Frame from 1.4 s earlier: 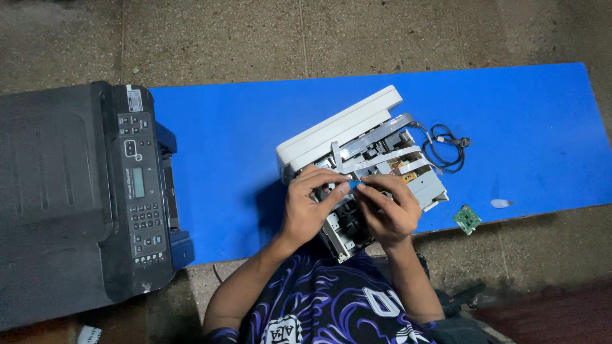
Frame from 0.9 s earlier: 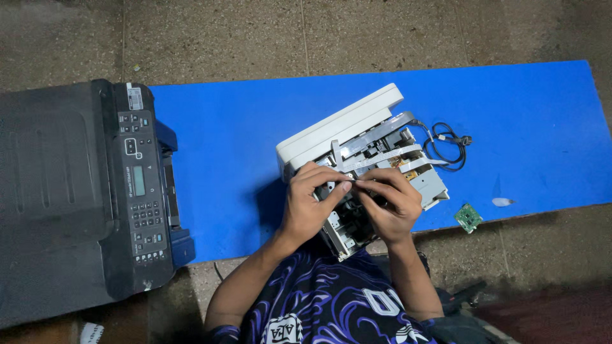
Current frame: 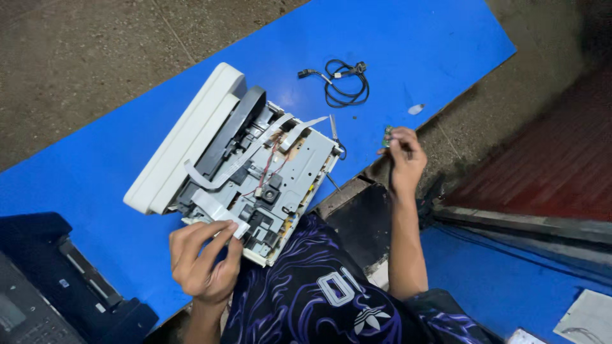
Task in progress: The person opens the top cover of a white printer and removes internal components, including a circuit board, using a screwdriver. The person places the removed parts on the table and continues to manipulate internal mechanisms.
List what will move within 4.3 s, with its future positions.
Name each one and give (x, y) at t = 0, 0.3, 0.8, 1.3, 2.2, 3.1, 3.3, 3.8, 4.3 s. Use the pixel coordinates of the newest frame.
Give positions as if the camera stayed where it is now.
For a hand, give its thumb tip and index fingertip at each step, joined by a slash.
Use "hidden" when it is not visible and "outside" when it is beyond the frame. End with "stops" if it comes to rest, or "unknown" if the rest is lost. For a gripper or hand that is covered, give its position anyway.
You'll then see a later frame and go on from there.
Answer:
green circuit board: (389, 137) (389, 137) (392, 140) (390, 140) (388, 139) (384, 139) (386, 141) (364, 159) (318, 180)
wide white ribbon cable: (218, 210) (213, 213) (206, 211) (194, 217) (201, 208) (203, 203) (208, 198) (210, 198) (214, 201)
left hand: (234, 233)/(232, 224) (231, 237)/(227, 227) (223, 226)/(217, 223) (210, 236)/(207, 235) (214, 219)/(205, 217) (213, 217)/(205, 216) (217, 217)/(211, 211) (217, 217)/(209, 210) (236, 221)/(228, 218)
right hand: (391, 141)/(392, 136) (406, 148)/(405, 143) (407, 138)/(408, 131) (417, 126)/(419, 123) (399, 136)/(395, 133) (402, 142)/(400, 137) (407, 145)/(405, 139) (391, 155)/(387, 148) (348, 171)/(344, 164)

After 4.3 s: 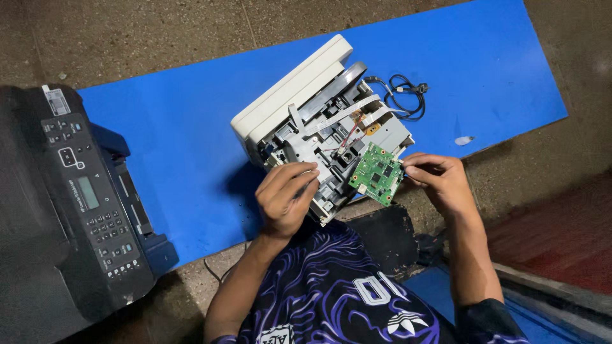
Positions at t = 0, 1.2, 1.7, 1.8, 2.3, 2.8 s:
green circuit board: (377, 174) (333, 158) (331, 152) (331, 151) (329, 150) (347, 163)
wide white ribbon cable: (305, 155) (296, 143) (303, 149) (304, 150) (303, 147) (288, 129)
left hand: (316, 178)/(314, 171) (280, 164)/(288, 149) (296, 182)/(306, 168) (300, 189)/(311, 172) (303, 184)/(312, 165) (286, 153)/(287, 137)
right hand: (409, 172)/(407, 165) (365, 160)/(363, 153) (358, 158)/(358, 151) (359, 158)/(359, 151) (357, 157)/(356, 150) (377, 164)/(376, 157)

